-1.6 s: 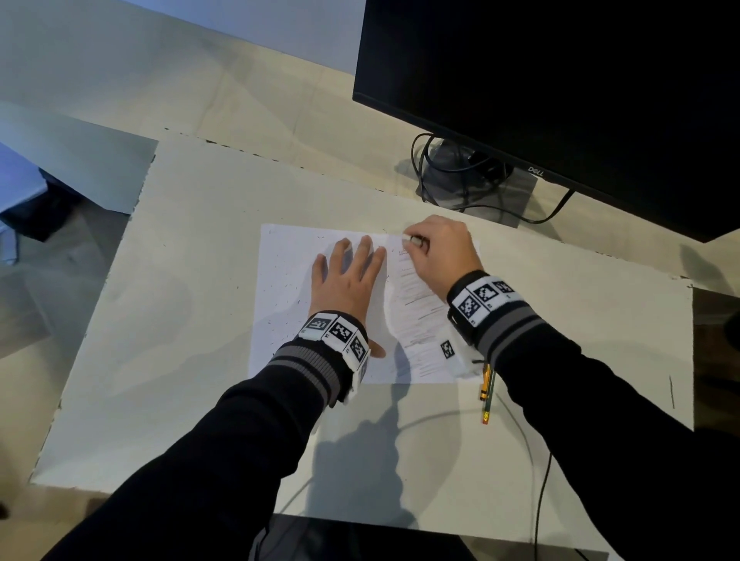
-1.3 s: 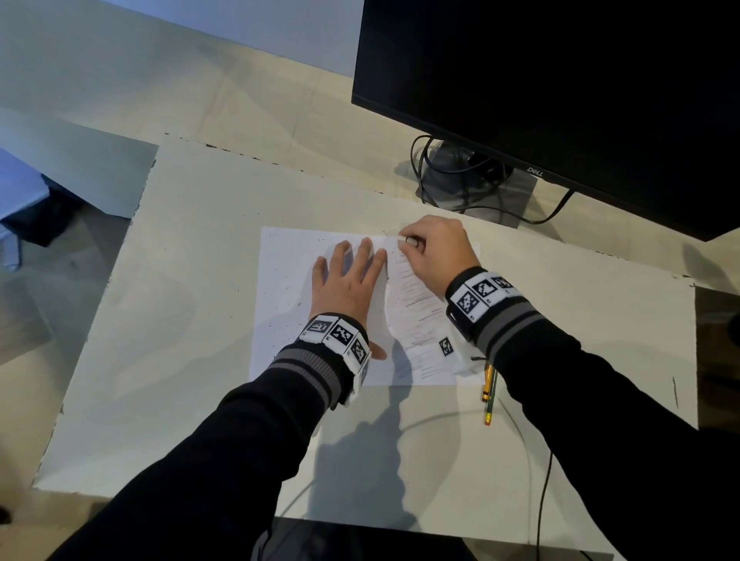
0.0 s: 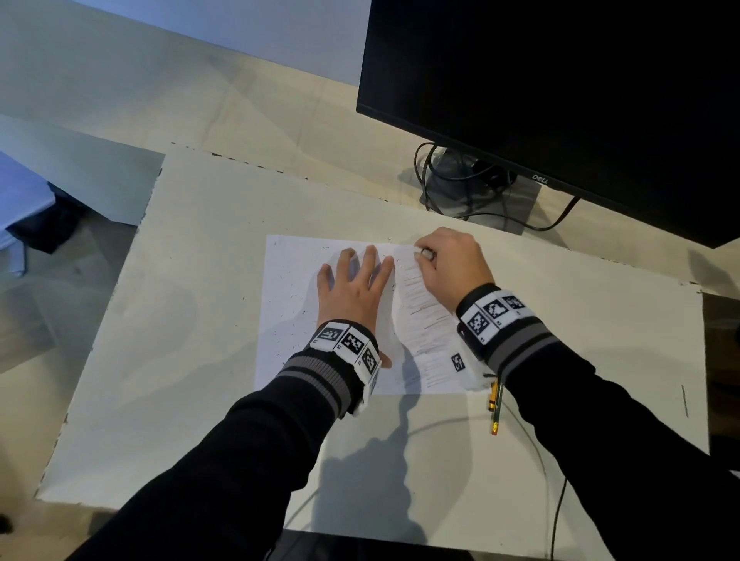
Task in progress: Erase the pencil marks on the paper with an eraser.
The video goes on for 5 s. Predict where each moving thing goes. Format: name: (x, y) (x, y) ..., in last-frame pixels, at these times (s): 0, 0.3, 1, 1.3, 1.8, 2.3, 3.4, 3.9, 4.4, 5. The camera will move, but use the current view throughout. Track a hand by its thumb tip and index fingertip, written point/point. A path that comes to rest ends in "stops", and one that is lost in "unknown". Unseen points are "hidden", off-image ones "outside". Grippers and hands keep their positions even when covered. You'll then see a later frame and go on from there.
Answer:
small white eraser with dark sleeve: (424, 252) (424, 249) (416, 249) (410, 249) (420, 245) (437, 254) (439, 252) (431, 250) (437, 237) (446, 247)
left hand: (388, 362)/(384, 254) (388, 361)/(383, 255) (389, 361)/(385, 256) (388, 361)/(383, 256) (387, 359)/(386, 255) (383, 358)/(392, 252) (388, 362)/(398, 253) (389, 361)/(399, 253) (389, 361)/(399, 253) (387, 363)/(392, 250)
right hand: (421, 250)/(417, 249) (419, 247)/(416, 244) (410, 247)/(407, 245) (405, 247)/(404, 243) (415, 246)/(409, 241) (434, 255)/(429, 249) (432, 248)/(428, 245) (425, 246)/(421, 246) (432, 237)/(428, 232) (443, 241)/(438, 239)

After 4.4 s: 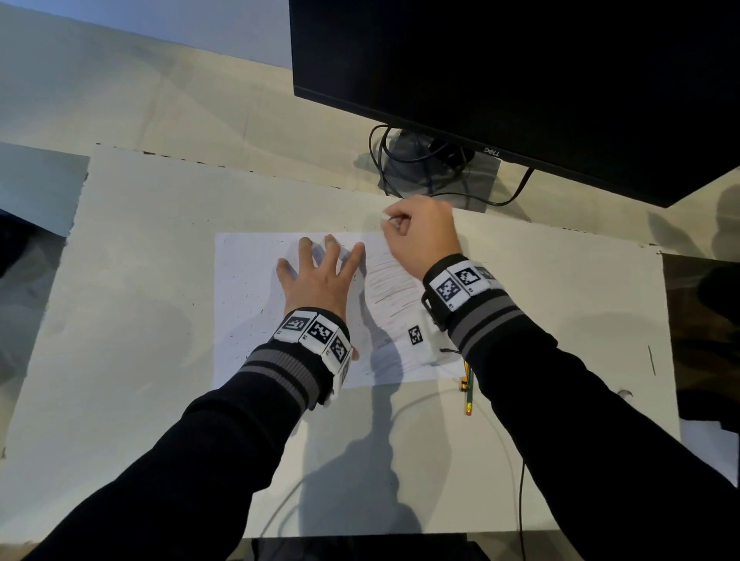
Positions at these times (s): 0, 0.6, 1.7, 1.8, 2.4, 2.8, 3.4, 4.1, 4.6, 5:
small white eraser with dark sleeve: (393, 220) (403, 229) (380, 246) (363, 263) (366, 277) (374, 272) (381, 270) (385, 270) (375, 291) (386, 283)
right hand: (388, 221)/(384, 216) (400, 223)/(395, 223) (375, 247)/(372, 247) (362, 265)/(355, 259) (365, 278)/(358, 274) (371, 274)/(367, 269) (377, 271)/(374, 265) (382, 270)/(380, 273) (371, 292)/(366, 288) (380, 285)/(376, 280)

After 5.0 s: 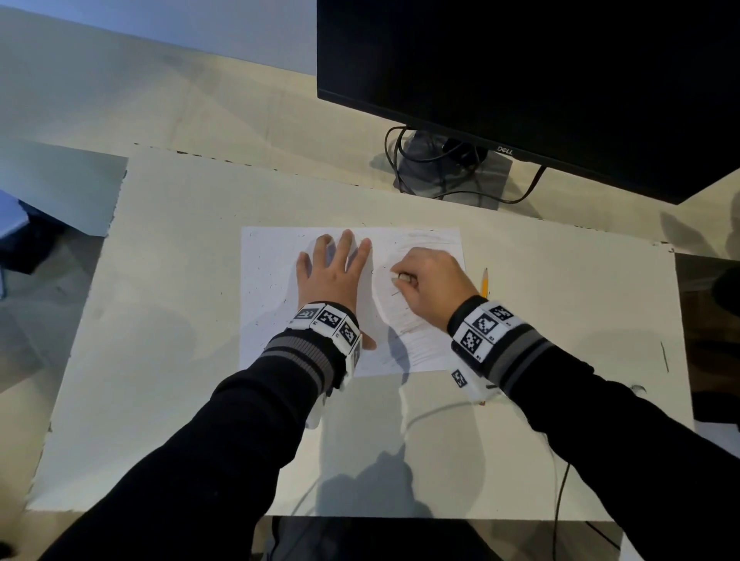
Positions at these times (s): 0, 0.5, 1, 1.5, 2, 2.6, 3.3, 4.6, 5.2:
small white eraser with dark sleeve: (402, 276) (405, 279) (394, 304) (383, 314) (402, 292) (399, 314) (385, 343) (395, 334) (384, 352)
left hand: (371, 344)/(362, 238) (370, 345)/(362, 238) (370, 344)/(362, 237) (368, 342)/(363, 238) (370, 345)/(362, 238) (375, 347)/(361, 259) (375, 346)/(369, 292) (376, 364)/(373, 285) (376, 365)/(374, 284)
right hand: (397, 278)/(393, 274) (398, 281)/(395, 279) (391, 305)/(387, 302) (383, 319)/(380, 317) (397, 295)/(393, 288) (396, 317)/(393, 311) (377, 349)/(374, 345) (390, 338)/(385, 330) (384, 353)/(378, 350)

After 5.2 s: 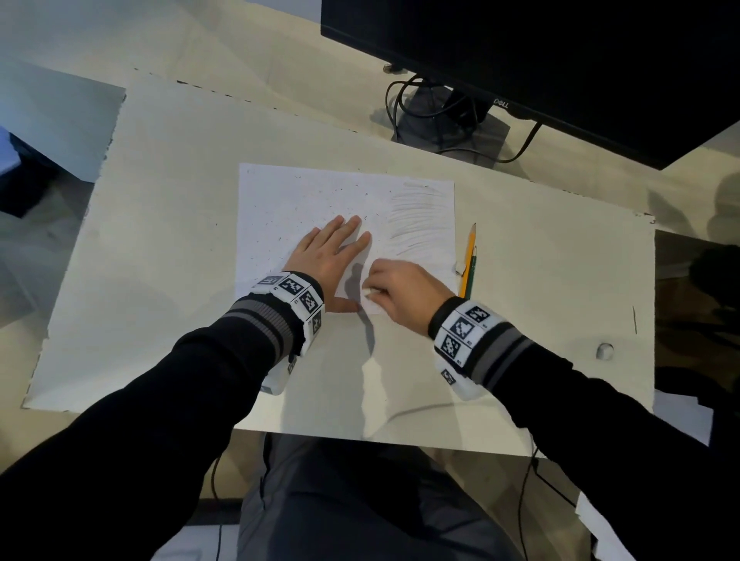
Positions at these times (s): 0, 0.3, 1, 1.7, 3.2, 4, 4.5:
small white eraser with dark sleeve: (371, 291) (373, 298) (385, 286) (387, 295) (400, 298) (395, 297) (390, 296)
left hand: (362, 305)/(366, 229) (363, 305)/(365, 228) (361, 305)/(365, 228) (360, 305)/(364, 229) (374, 295)/(365, 229) stops
right hand: (371, 292)/(365, 290) (373, 299)/(369, 299) (380, 289)/(377, 289) (386, 299)/(381, 296) (395, 297)/(392, 290) (392, 297)/(390, 290) (384, 297)/(384, 298)

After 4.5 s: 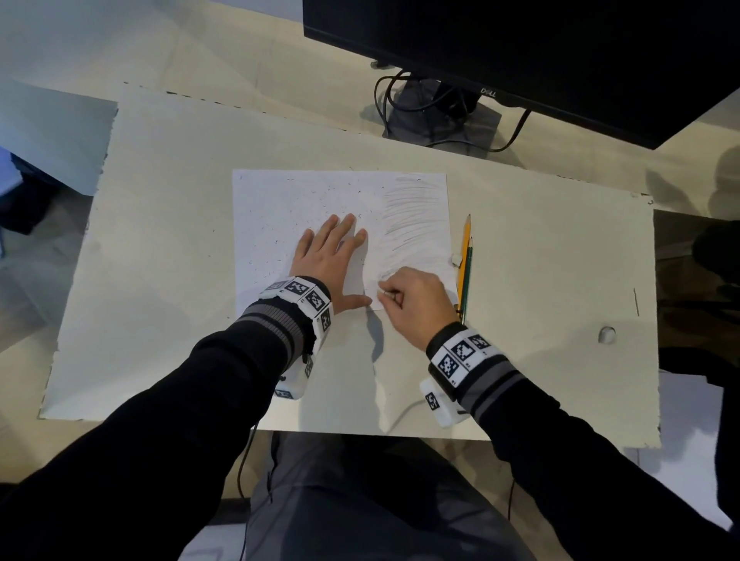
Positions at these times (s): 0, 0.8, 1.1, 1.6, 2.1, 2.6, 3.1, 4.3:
small white eraser with dark sleeve: (387, 291) (380, 284) (386, 279) (378, 291) (391, 258) (376, 287) (398, 253) (395, 285)
left hand: (371, 296)/(361, 226) (372, 297)/(361, 225) (371, 297)/(361, 225) (371, 298)/(361, 226) (372, 296)/(361, 226) (373, 299)/(361, 226) (368, 299)/(361, 226) (369, 299)/(377, 232)
right hand: (381, 293)/(382, 294) (376, 287)/(376, 287) (380, 281)/(380, 280) (373, 291)/(373, 291) (386, 261)/(385, 259) (372, 290)/(373, 291) (394, 255)/(391, 251) (392, 289)/(390, 288)

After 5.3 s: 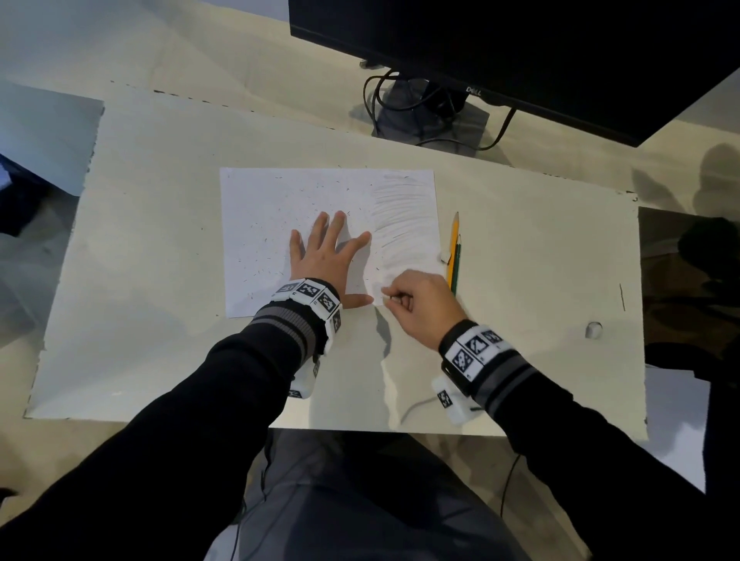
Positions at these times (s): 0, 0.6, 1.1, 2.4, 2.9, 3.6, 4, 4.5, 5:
small white eraser with dark sleeve: (391, 297) (405, 265) (394, 281) (407, 291) (392, 293) (390, 286) (380, 279) (400, 297) (396, 291)
left hand: (371, 298)/(365, 231) (380, 295)/(366, 231) (384, 293)/(363, 230) (385, 294)/(365, 229) (375, 299)/(371, 230) stops
right hand: (388, 299)/(387, 298) (398, 269)/(398, 262) (392, 284)/(393, 284) (404, 295)/(402, 290) (388, 293)/(387, 292) (385, 288)/(385, 286) (376, 280)/(374, 278) (398, 301)/(397, 295) (394, 292)/(392, 289)

